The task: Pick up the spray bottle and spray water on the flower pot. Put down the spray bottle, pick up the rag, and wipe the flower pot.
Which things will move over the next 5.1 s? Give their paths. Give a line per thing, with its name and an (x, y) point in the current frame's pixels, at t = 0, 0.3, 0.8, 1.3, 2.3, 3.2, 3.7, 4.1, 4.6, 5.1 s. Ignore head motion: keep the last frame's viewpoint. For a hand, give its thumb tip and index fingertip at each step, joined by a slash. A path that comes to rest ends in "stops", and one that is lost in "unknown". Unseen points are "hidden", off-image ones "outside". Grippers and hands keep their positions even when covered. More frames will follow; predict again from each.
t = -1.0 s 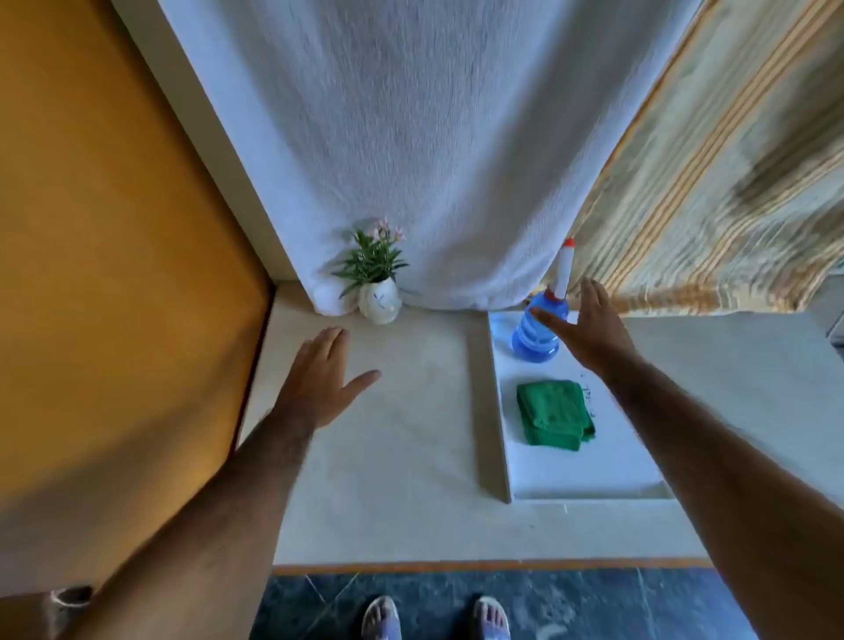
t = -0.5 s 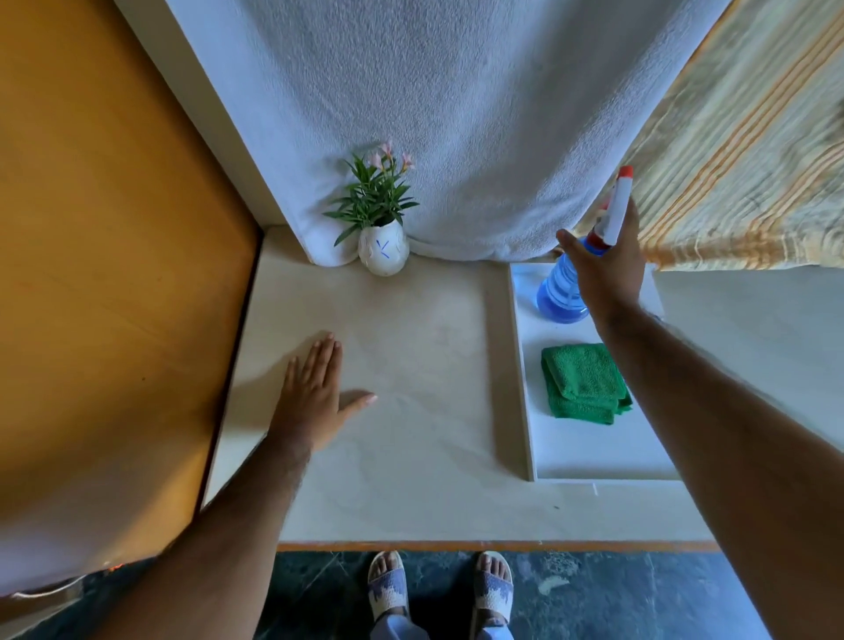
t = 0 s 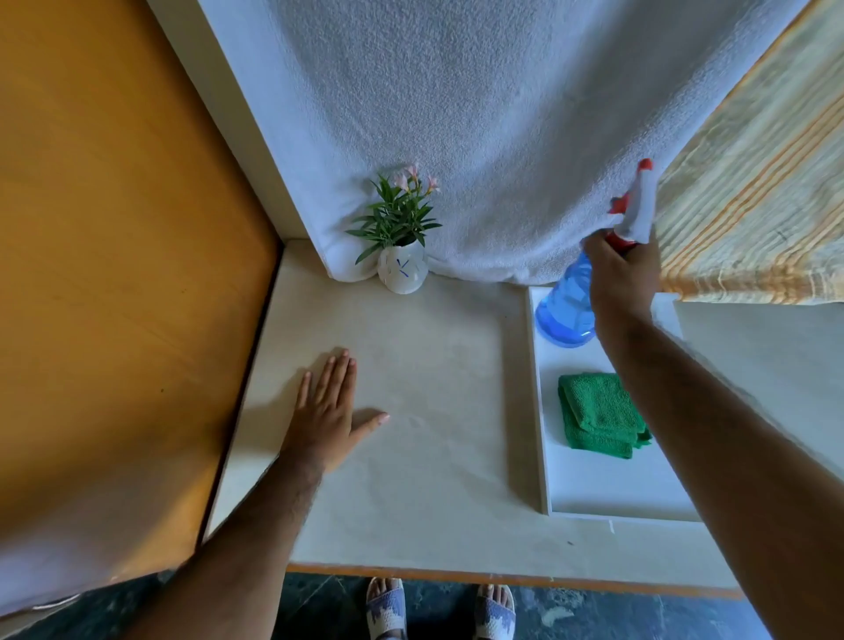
blue spray bottle: (584, 288) (490, 332) (456, 362) (457, 364) (507, 322) (590, 303) (603, 295) stops
green rag: (601, 413) (601, 413) (601, 413) (601, 413) (601, 413) (601, 413) (601, 413) (598, 407) (588, 382) (423, 308)
right hand: (591, 246)/(602, 219) (468, 292)/(469, 270) (419, 310)/(422, 308) (406, 297)/(423, 302) (501, 258)/(510, 243) (587, 243)/(606, 243) (576, 351)/(643, 306) (573, 453)/(595, 386) (614, 413)/(602, 364) (447, 330)/(425, 293)

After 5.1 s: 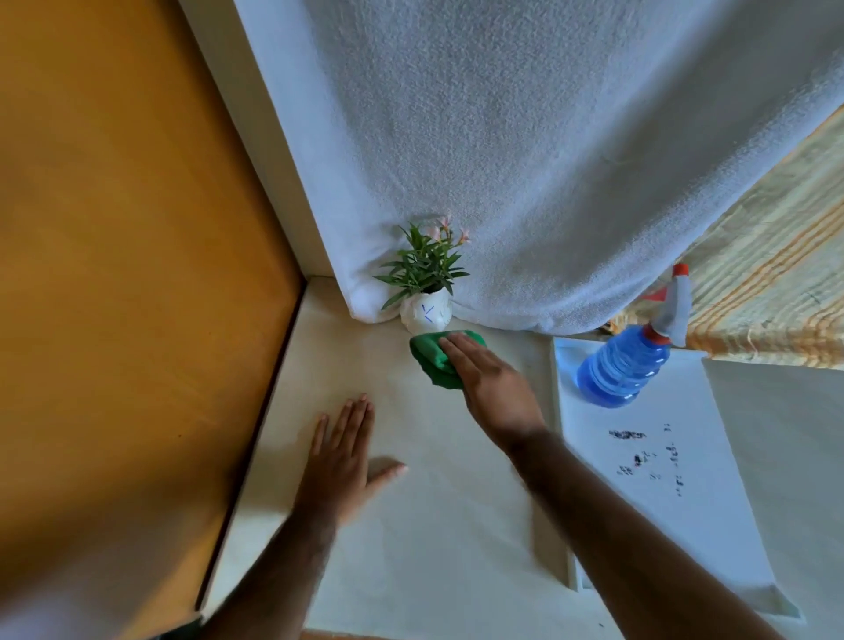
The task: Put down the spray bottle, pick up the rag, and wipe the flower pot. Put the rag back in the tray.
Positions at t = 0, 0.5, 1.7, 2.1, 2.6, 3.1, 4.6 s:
green rag: (446, 358) (426, 339) (414, 329) (415, 330) (420, 343) (420, 330) (626, 476)
right hand: (470, 381)/(450, 343) (449, 365)/(432, 332) (431, 338)/(416, 320) (429, 337)/(412, 323) (436, 349)/(417, 334) (437, 335)/(416, 323) (602, 514)/(623, 453)

